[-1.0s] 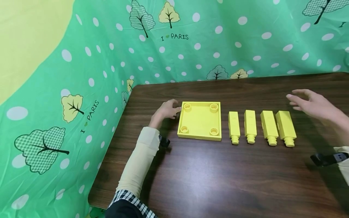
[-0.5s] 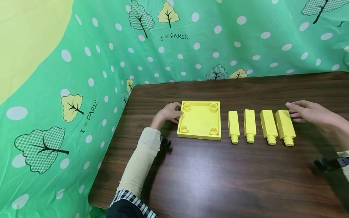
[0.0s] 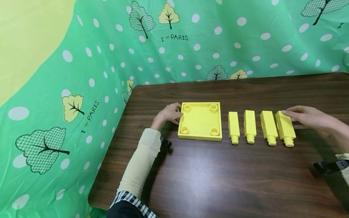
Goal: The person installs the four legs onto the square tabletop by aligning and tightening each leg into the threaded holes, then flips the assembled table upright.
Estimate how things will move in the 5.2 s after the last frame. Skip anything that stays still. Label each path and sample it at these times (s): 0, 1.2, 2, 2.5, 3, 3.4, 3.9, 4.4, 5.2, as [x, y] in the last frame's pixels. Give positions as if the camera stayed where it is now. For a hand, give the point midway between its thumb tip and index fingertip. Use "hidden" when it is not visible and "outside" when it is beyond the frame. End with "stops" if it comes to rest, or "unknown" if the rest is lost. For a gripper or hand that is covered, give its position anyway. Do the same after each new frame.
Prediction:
yellow square table leg: [285, 128] hidden [287, 120] [275, 115] [262, 109] [253, 106] [240, 103] [225, 101] [209, 99]

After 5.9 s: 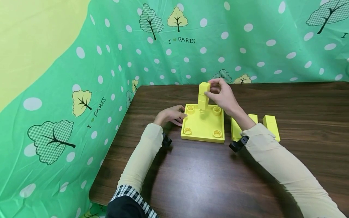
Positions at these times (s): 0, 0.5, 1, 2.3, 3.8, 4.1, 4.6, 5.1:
yellow square table leg: [203, 97] [196, 98] [192, 98] stops
right hand: [212, 87] [204, 89] [200, 88] [200, 87] [195, 91] stops

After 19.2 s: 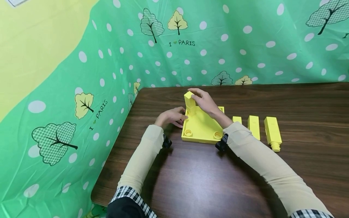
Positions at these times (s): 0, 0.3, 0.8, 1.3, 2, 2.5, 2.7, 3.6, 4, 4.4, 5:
right hand: [195, 91] [195, 92] [196, 93] [196, 95] [196, 95] [196, 95] [196, 95] [201, 96] [210, 94] [218, 95] [234, 99]

